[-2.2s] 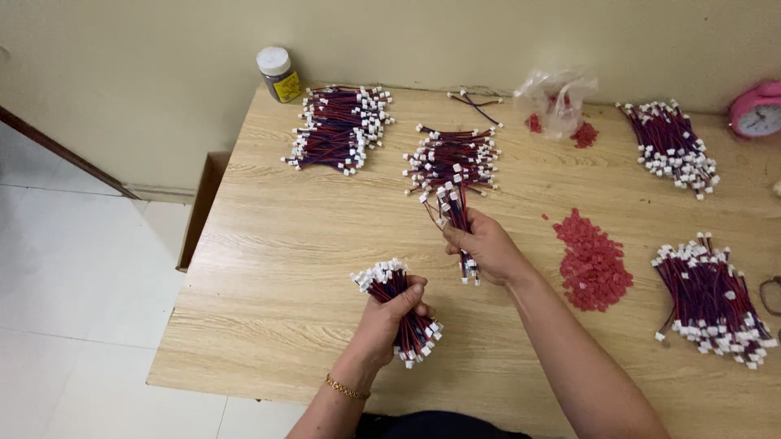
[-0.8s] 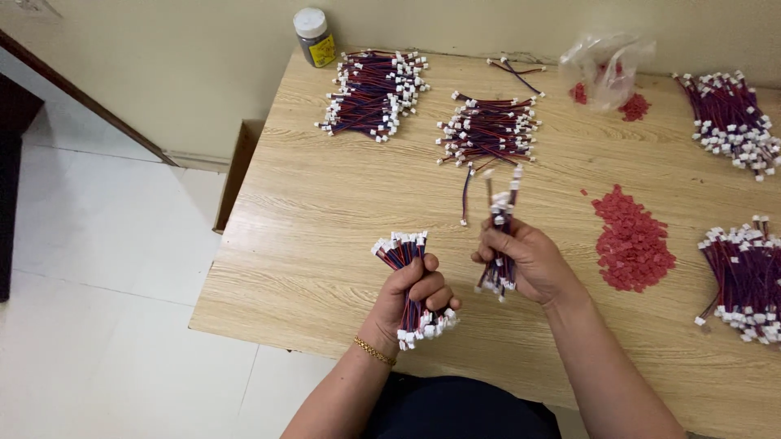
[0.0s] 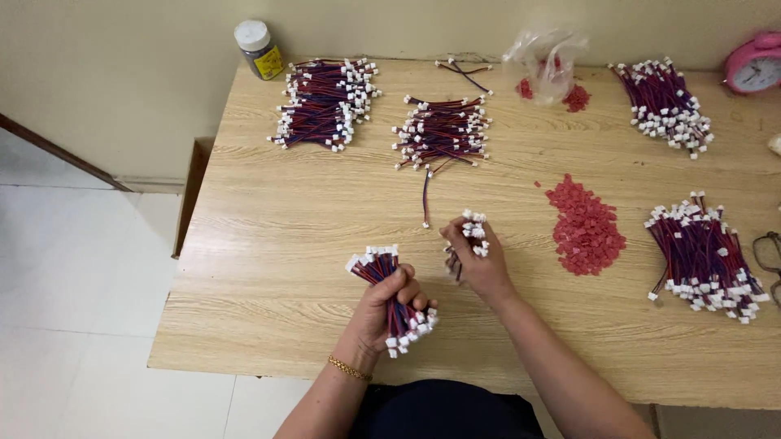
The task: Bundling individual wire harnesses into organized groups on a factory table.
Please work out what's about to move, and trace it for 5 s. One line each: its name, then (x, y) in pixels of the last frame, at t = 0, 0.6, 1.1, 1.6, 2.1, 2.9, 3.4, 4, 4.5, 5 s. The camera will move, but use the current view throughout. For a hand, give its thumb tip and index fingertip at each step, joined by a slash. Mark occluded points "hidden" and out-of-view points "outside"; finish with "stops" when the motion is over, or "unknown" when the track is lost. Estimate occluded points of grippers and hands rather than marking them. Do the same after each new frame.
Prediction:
large bundle of red and blue wire harnesses: (394, 299) (409, 296) (400, 291) (353, 274) stops
small bunch of red and blue wire harnesses: (466, 244) (438, 298) hidden hidden hidden hidden hidden hidden hidden hidden
single red and blue wire harness: (425, 199) (425, 199) (425, 199) (425, 199) (424, 187) (436, 179) (443, 176) hidden hidden hidden
small bunch of red and blue wire harnesses: hidden hidden hidden hidden hidden hidden hidden (436, 141) (436, 147) (440, 164)
left hand: (403, 273)/(413, 274) (414, 259)/(428, 264) (408, 265)/(411, 277) (343, 251)/(361, 244) (348, 246)/(363, 241) stops
right hand: (452, 229)/(455, 226) (415, 290)/(419, 292) (409, 317)/(395, 264) (408, 190)/(425, 195) (421, 187)/(429, 190) (436, 173)/(435, 181) (441, 168)/(445, 176) (453, 154)/(441, 141) (433, 161)/(439, 151) (447, 175)/(448, 166)

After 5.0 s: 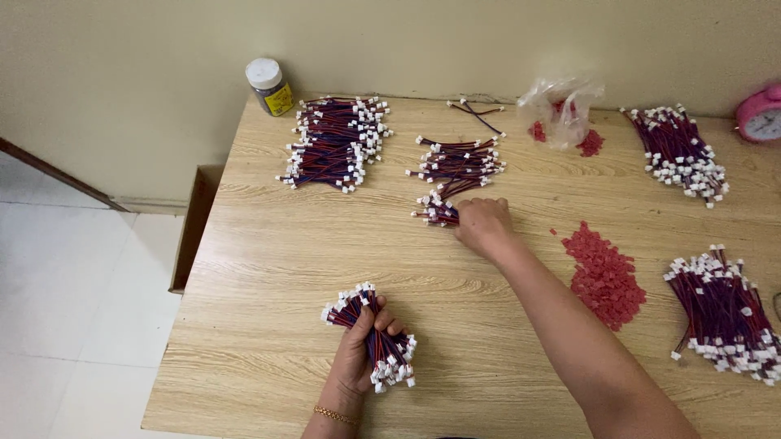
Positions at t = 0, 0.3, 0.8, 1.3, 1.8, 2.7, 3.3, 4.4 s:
large bundle of red and blue wire harnesses: (372, 335) (372, 336) (373, 337) (374, 337) (373, 337) (374, 339) (376, 338) (402, 359)
small bunch of red and blue wire harnesses: (456, 213) (456, 218) (458, 238) (457, 248) (455, 248) (477, 239) (492, 259) (499, 293)
left hand: (367, 309)/(382, 302) (367, 310)/(383, 302) (368, 311)/(384, 303) (368, 310)/(383, 303) (369, 310)/(386, 301) (370, 312)/(384, 304) (371, 311)/(385, 305) (408, 324)/(422, 332)
right hand: (463, 225)/(464, 215) (460, 235)/(465, 222) (455, 253)/(457, 229) (456, 242)/(459, 224) (460, 237)/(462, 232) (470, 250)/(474, 245) (470, 252)/(473, 252) (518, 266)/(500, 279)

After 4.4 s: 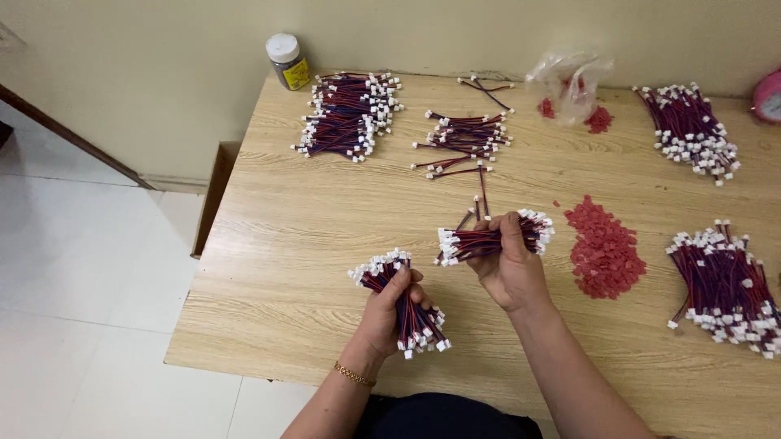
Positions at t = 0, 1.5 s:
large bundle of red and blue wire harnesses: (400, 301) (371, 275)
left hand: (407, 269)/(420, 278) (374, 255)/(381, 249)
right hand: (510, 215)/(494, 228) (481, 231)/(487, 227)

